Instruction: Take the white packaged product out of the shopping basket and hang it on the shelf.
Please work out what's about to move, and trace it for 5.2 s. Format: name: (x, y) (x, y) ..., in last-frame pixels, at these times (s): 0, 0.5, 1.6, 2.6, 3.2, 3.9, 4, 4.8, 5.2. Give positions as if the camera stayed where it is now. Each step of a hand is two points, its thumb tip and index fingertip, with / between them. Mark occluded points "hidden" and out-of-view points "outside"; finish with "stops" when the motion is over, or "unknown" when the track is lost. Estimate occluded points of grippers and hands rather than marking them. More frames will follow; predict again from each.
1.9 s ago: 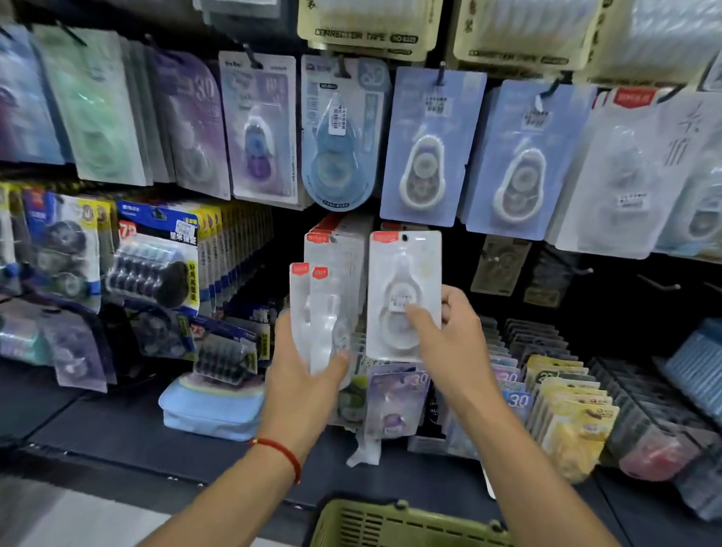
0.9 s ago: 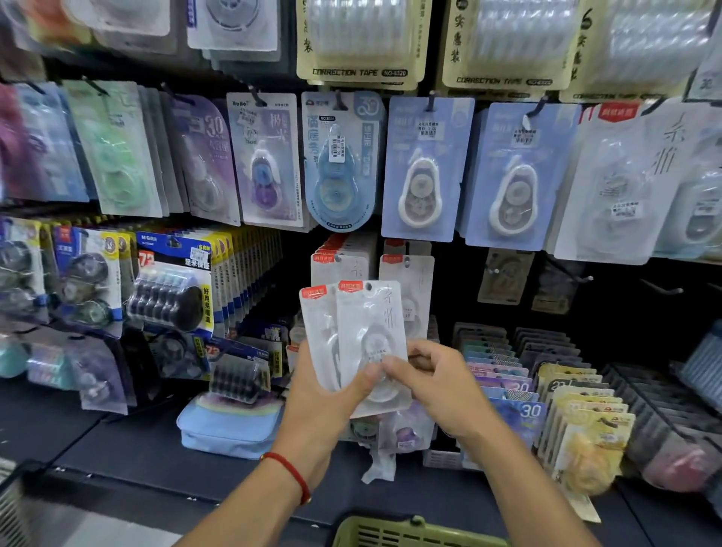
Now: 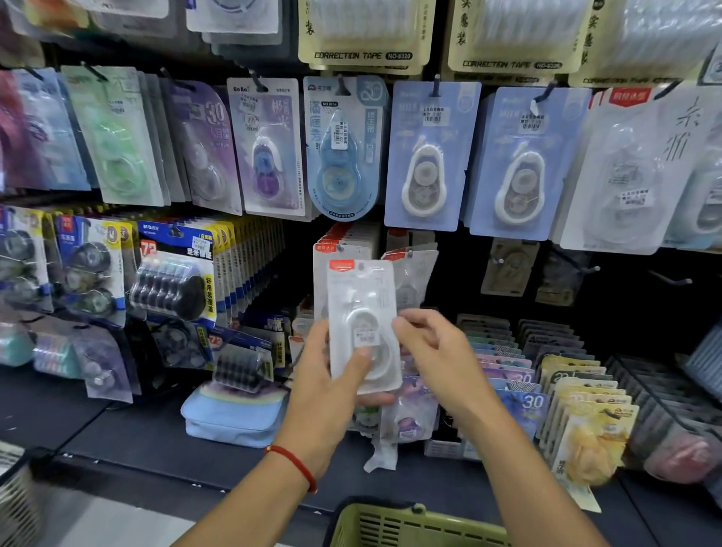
white correction tape pack: (364, 325) (408, 305) (407, 264) (404, 288) stops
white correction tape pack: hidden hidden hidden hidden outside outside outside outside (360, 428)
white correction tape pack: hidden hidden hidden hidden outside outside outside outside (377, 426)
white correction tape pack: hidden hidden hidden hidden hidden hidden hidden outside (426, 425)
left hand: (368, 343)/(357, 318) (383, 359)/(378, 316) (343, 381)/(359, 322) outside outside outside outside outside (399, 440)/(386, 412)
right hand: (396, 322)/(395, 318) (425, 302)/(431, 292) (403, 330)/(388, 280) outside outside outside outside outside (437, 412)/(433, 404)

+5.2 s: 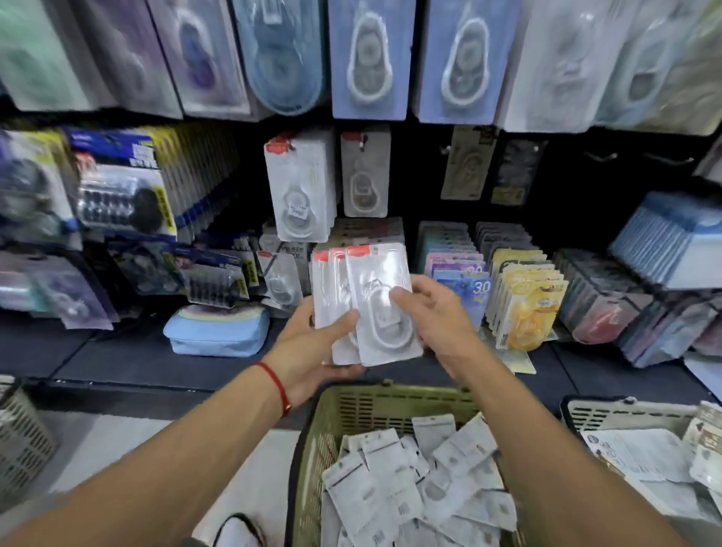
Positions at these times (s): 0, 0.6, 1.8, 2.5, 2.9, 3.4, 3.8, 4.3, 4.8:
white correction tape pack: (324, 307) (245, 228) (283, 223) (358, 206) (360, 203) (363, 175) (365, 200) stops
white correction tape pack: (341, 307) (283, 226) (365, 198) hidden hidden hidden hidden hidden hidden
white correction tape pack: (384, 302) (366, 195) hidden hidden hidden hidden hidden hidden hidden
left hand: (360, 314)/(348, 297) (284, 236)/(268, 222) (292, 236)/(283, 218) (327, 257)/(320, 213) (333, 251)/(330, 209) (314, 269)/(309, 212) (332, 357)/(347, 324) (373, 483)/(391, 454) (383, 479)/(391, 461)
right hand: (392, 291)/(390, 286) (376, 200)/(379, 171) (365, 200)/(376, 195) (362, 203)/(363, 201) (368, 199)/(390, 184) (362, 237)/(354, 203) (488, 305)/(480, 313) (458, 432)/(486, 442) (437, 419)/(433, 424)

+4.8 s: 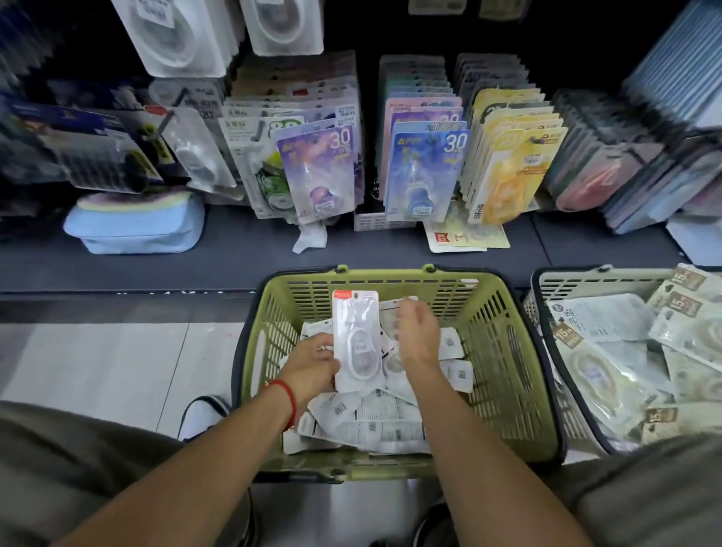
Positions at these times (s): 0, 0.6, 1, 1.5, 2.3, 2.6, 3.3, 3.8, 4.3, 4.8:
white correction tape pack: (358, 339) (331, 320) (307, 329) (306, 322) (151, 24) outside outside outside outside outside
white correction tape pack: (397, 327) (342, 320) (331, 339) (335, 334) (182, 14) outside outside outside hidden hidden
white correction tape pack: hidden (422, 353) (398, 364) (421, 352) outside outside outside hidden hidden hidden
left hand: (339, 368)/(348, 349) (318, 332)/(329, 324) (333, 360)/(314, 327) (329, 353)/(315, 321) (215, 77)/(170, 28) (119, 33)/outside outside (99, 4)/outside (216, 68)/outside (228, 88)/(196, 2)
right hand: (398, 304)/(394, 310) (350, 307)/(356, 316) (393, 332)/(398, 338) (414, 348)/(443, 344) (269, 9)/outside outside outside outside outside outside

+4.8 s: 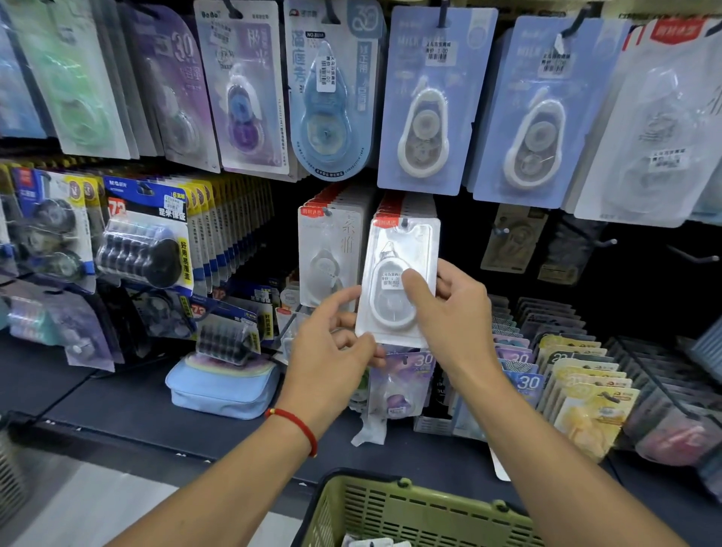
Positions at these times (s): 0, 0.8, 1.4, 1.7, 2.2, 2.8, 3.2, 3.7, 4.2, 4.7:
white correction tape pack: (398, 280) (385, 274) stops
white correction tape pack: hidden hidden hidden hidden outside outside outside outside (371, 536) (415, 490)
white correction tape pack: hidden hidden hidden hidden hidden hidden outside outside outside (456, 513)
white correction tape pack: hidden hidden hidden hidden hidden hidden hidden hidden outside (518, 491)
green shopping basket: (420, 515) (420, 515) outside outside outside outside (512, 520) stops
left hand: (365, 339)/(360, 288) (391, 460)/(412, 404) outside/(316, 515) outside/(353, 506) outside outside outside/(406, 538) (427, 536)/(415, 532) outside/(385, 511) (463, 508)/(440, 477)
right hand: (409, 270)/(405, 264) (547, 511)/(532, 477) outside outside outside outside outside outside outside (540, 510)/(520, 463)

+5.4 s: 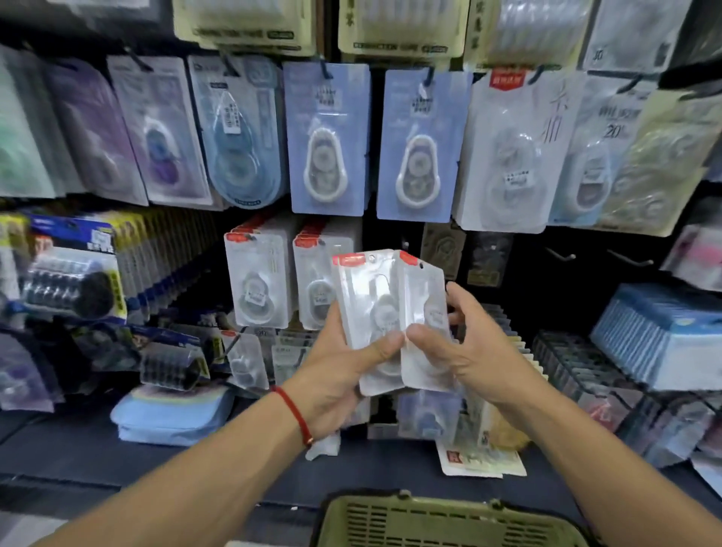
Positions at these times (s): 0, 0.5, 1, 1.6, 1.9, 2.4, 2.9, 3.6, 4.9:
white correction tape pack: (352, 321) (299, 272) (303, 270) (333, 287) (318, 277) (368, 295) (400, 296) (385, 248) (400, 270)
white correction tape pack: (375, 321) (329, 288) (333, 290) (406, 300) (410, 299) (416, 266) hidden hidden hidden
white correction tape pack: (426, 321) (418, 301) (405, 276) hidden hidden hidden hidden hidden hidden
left hand: (407, 343)/(383, 290) (351, 310)/(321, 266) (356, 313)/(324, 264) (346, 300)/(332, 280) (327, 297)/(314, 270) (369, 315)/(362, 293) (386, 324)/(371, 288) (325, 349)/(339, 290) outside/(360, 525)
right hand: (403, 331)/(418, 286) (416, 289)/(439, 250) (413, 299)/(432, 283) (411, 296)/(420, 287) (415, 289)/(424, 278) (385, 306)/(379, 307) (424, 292)/(415, 295) (387, 311)/(381, 274) (449, 523)/(442, 524)

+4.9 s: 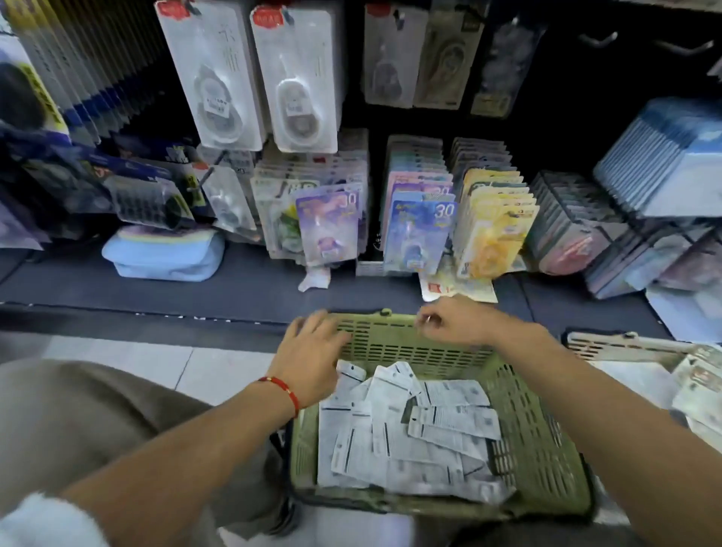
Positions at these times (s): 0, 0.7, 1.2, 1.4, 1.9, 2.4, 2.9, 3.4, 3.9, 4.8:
white correction tape pack: (453, 438) (438, 424) (398, 364) (370, 379) (348, 371) (323, 216) (239, 68) (252, 54) (306, 84) (284, 70)
white correction tape pack: (460, 421) (440, 418) (381, 374) (352, 384) (359, 375) (340, 220) (291, 89) (314, 80) (395, 70) (396, 79)
white correction tape pack: hidden (411, 445) (411, 445) (410, 446) (440, 372) (398, 217) (404, 94) (393, 51) hidden hidden
left hand: (328, 363)/(347, 331) (344, 407)/(357, 376) (394, 382)/(390, 371) (363, 395)/(354, 373) (374, 382)/(355, 359) (380, 227)/(353, 206) (313, 121)/(276, 97) (334, 108)/(292, 91) (321, 115)/(305, 111) (300, 125)/(278, 98)
right hand: (424, 327)/(418, 330) (459, 426)/(454, 412) (402, 378)/(390, 379) (403, 418)/(409, 410) (445, 383)/(437, 380) (410, 229)/(406, 221) (410, 100)/(411, 96) (379, 112)/(377, 116) (409, 110)/(410, 112) (407, 103)/(417, 98)

